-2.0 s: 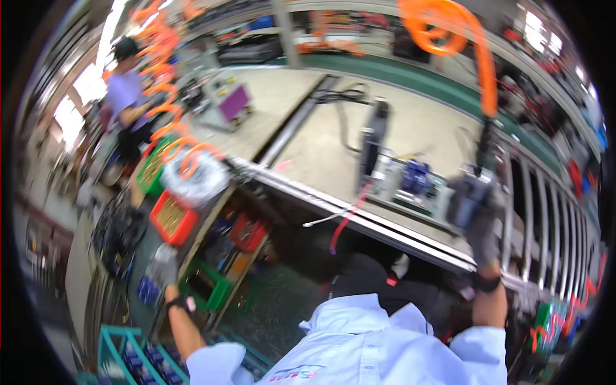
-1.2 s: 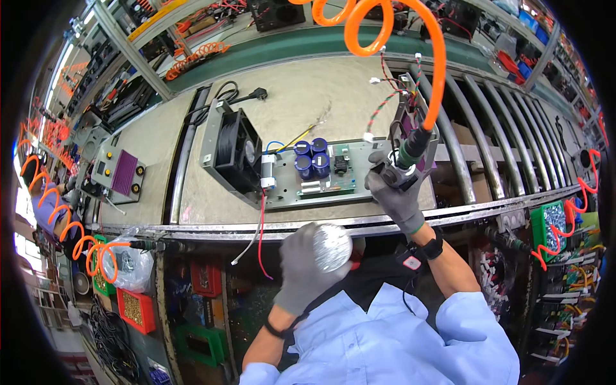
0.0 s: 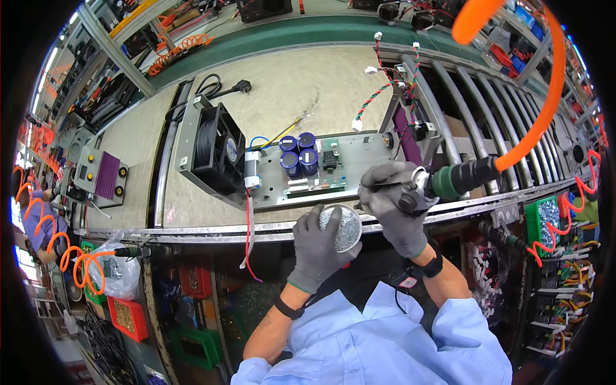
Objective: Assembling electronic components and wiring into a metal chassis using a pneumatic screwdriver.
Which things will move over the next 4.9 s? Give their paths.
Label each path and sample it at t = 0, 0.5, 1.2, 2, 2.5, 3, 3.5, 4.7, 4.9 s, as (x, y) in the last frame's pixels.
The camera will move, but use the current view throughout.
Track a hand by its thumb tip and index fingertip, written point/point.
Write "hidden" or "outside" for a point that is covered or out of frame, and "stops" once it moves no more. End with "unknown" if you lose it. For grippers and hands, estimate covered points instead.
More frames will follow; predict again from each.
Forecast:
pneumatic screwdriver: (409, 191) (394, 189) (368, 179) (379, 143) (375, 144) (370, 176) (358, 167) (371, 166) (379, 178)
right hand: (364, 194)/(364, 181) (349, 195)/(349, 182) (337, 193)/(334, 177) (344, 150)/(344, 133) (338, 154)/(337, 137) (336, 187)/(338, 175) (314, 183)/(319, 160) (329, 180)/(335, 155) (339, 187)/(345, 167)

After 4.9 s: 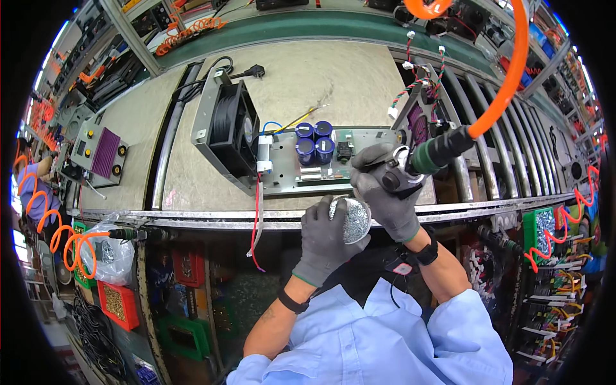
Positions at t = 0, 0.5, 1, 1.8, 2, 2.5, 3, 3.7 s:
pneumatic screwdriver: (398, 171) (379, 177) (396, 87) (392, 90) (400, 149) (369, 175) (299, 58) (280, 62)
right hand: (357, 177)/(366, 157) (352, 185)/(352, 173) (371, 84)/(374, 72) (360, 93)/(364, 90) (363, 154)/(366, 141) (344, 180)/(343, 169) (276, 69)/(279, 58) (266, 75)/(267, 68)

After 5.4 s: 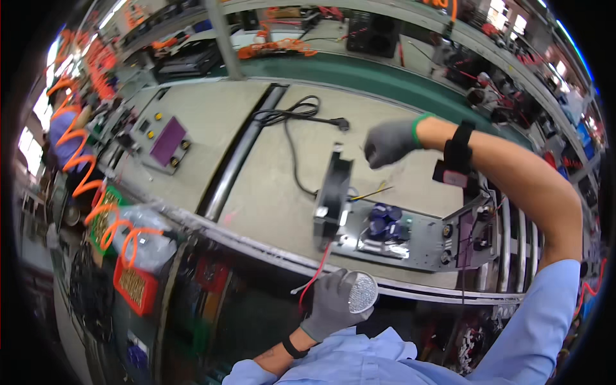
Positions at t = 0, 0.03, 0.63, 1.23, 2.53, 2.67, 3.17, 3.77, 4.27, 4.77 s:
small round dish of screws: (360, 292) (352, 294) (143, 326) stops
yellow wire: (369, 194) (369, 194) (369, 194) (369, 194) (362, 220) (362, 204) (370, 192) (384, 218) stops
black wire: (370, 199) (370, 199) (370, 199) (370, 199) (354, 219) (354, 213) (355, 219) (360, 240) (363, 242) (365, 242)
left hand: (366, 305)/(353, 275) (360, 307)/(345, 277) (147, 323)/(135, 326) (153, 309)/(133, 310) (356, 224)/(363, 233) (357, 225)/(362, 233) (370, 239)/(364, 243) (374, 258)/(374, 265) stops
right hand: (375, 161)/(380, 159) (374, 171)/(381, 169) (411, 138)/(405, 119) (363, 188)/(366, 187) (370, 234)/(374, 229) (382, 215)/(384, 213) (379, 187)/(382, 191) (409, 228)/(408, 222) (460, 248)/(447, 252) (380, 273)/(383, 276)

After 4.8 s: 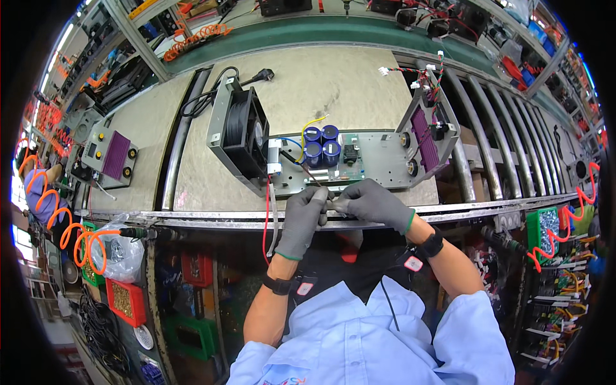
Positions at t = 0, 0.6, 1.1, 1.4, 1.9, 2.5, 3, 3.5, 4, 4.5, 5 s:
black wire: (312, 178) (325, 184) (318, 168) (317, 170) (312, 171) (318, 170) (317, 170) (311, 172) (316, 170) stops
white sleeved cable: (275, 221) (275, 221) (275, 221) (275, 221) (275, 221) (275, 221) (275, 221) (271, 207) (283, 219) (295, 218) (300, 227)
red wire: (267, 221) (267, 221) (267, 221) (267, 221) (267, 221) (267, 221) (267, 221) (272, 203) (276, 217) (280, 223) (280, 210)
left hand: (325, 189)/(331, 198) (315, 184)/(315, 173) (311, 173)/(308, 167) (310, 174)/(308, 168) (307, 175)/(306, 168) (314, 175)/(311, 169) (312, 176)/(310, 169) (281, 223)/(276, 212) (279, 222)/(278, 223) (288, 223)/(293, 230) (296, 218)/(294, 216)
right hand: (337, 205)/(345, 210) (352, 200)/(353, 198) (339, 174)/(334, 168) (339, 177)/(333, 170) (334, 180)/(332, 174) (336, 176)/(337, 171) (333, 177)/(336, 171) (335, 180)/(339, 173) (334, 190)/(338, 179) (323, 236)/(323, 229) (303, 244)/(314, 244)

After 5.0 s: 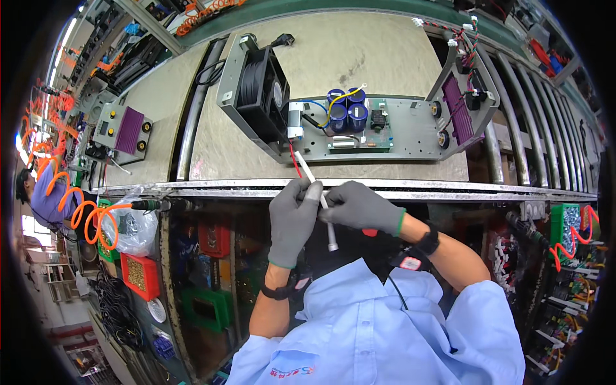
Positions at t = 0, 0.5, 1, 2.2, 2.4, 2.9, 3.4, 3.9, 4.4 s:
white sleeved cable: (321, 196) (343, 153) (342, 94) (335, 101) (334, 102) (335, 95) stops
red wire: (300, 178) (294, 158) hidden (299, 177) (314, 185) (333, 163) (339, 124) (339, 132) (358, 125)
left hand: (317, 186)/(314, 185) (323, 150)/(326, 155) (325, 140)/(313, 113) (304, 174)/(292, 169) (318, 177)/(316, 180) (333, 156)/(338, 163) (344, 164)/(339, 151) (344, 162)/(340, 147) (322, 140)/(320, 119)
right hand: (323, 215)/(335, 216) (374, 213)/(378, 212) (372, 138)/(370, 133) (363, 140)/(387, 135) (362, 135)/(382, 125) (386, 197)/(389, 191) (389, 117)/(388, 114) (384, 125)/(387, 122) (354, 88)/(355, 80)

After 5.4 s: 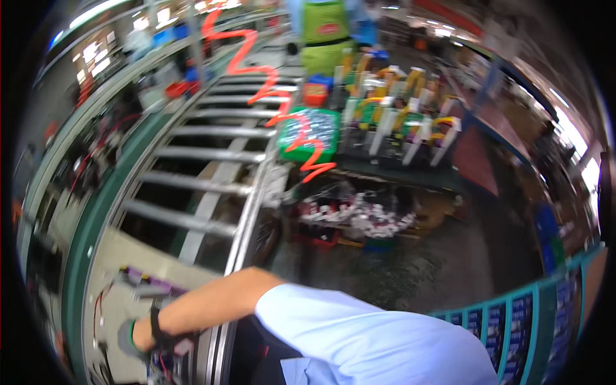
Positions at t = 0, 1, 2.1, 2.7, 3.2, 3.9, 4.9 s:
yellow wire: hidden (140, 370) (146, 358) hidden hidden hidden hidden
wire harness with white connectors: hidden hidden hidden hidden (326, 216) (315, 203) (323, 201)
left hand: (175, 375)/(160, 368) (177, 367)/(161, 360) (195, 375)/(189, 374) (180, 380)/(172, 378) (165, 379)/(160, 375) (221, 351)/(210, 349) (218, 315)/(214, 310)
right hand: (141, 353)/(140, 347) (139, 342)/(136, 335) (150, 344)/(151, 336) (239, 319)/(231, 311) (336, 221)/(336, 218) (319, 213)/(320, 208) (323, 203)/(324, 196)

